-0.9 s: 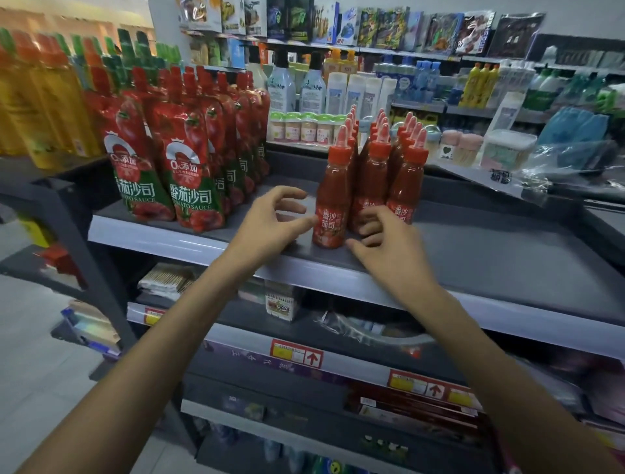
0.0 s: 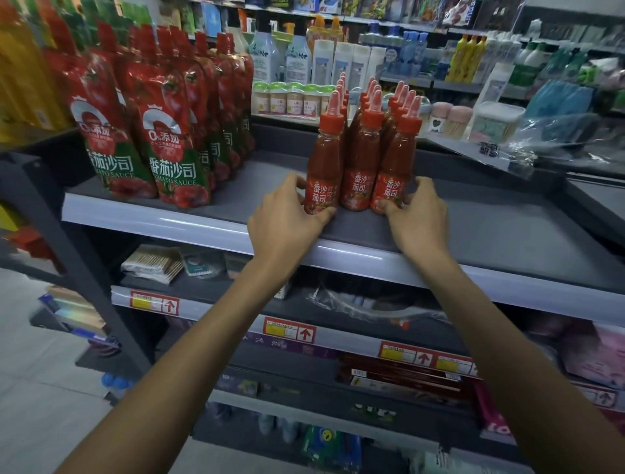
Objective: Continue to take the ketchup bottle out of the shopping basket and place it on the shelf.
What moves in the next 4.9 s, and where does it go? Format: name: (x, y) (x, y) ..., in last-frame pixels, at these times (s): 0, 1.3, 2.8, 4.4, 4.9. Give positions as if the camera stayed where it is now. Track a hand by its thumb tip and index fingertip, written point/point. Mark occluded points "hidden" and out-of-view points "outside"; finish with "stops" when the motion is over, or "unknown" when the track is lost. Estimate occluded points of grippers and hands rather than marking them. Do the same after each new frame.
left hand: (339, 203)/(308, 189) (491, 363)/(487, 342) outside unknown
right hand: (382, 199)/(406, 184) (570, 414)/(582, 384) outside unknown

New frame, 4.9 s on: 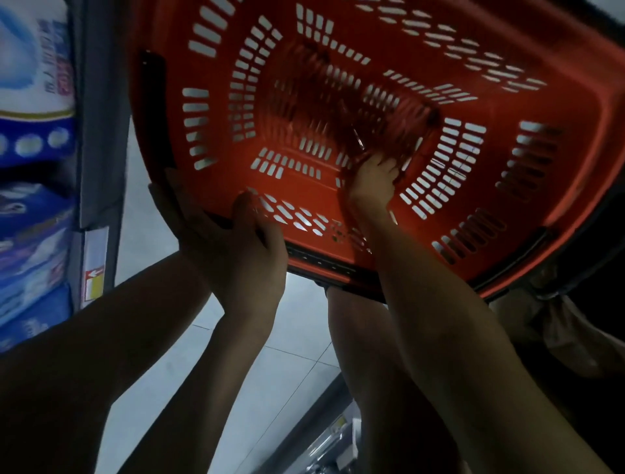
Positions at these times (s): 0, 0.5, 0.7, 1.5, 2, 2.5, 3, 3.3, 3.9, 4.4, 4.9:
red ketchup bottle with pointed cap: hidden (353, 146) (370, 123) hidden hidden hidden hidden hidden hidden hidden hidden

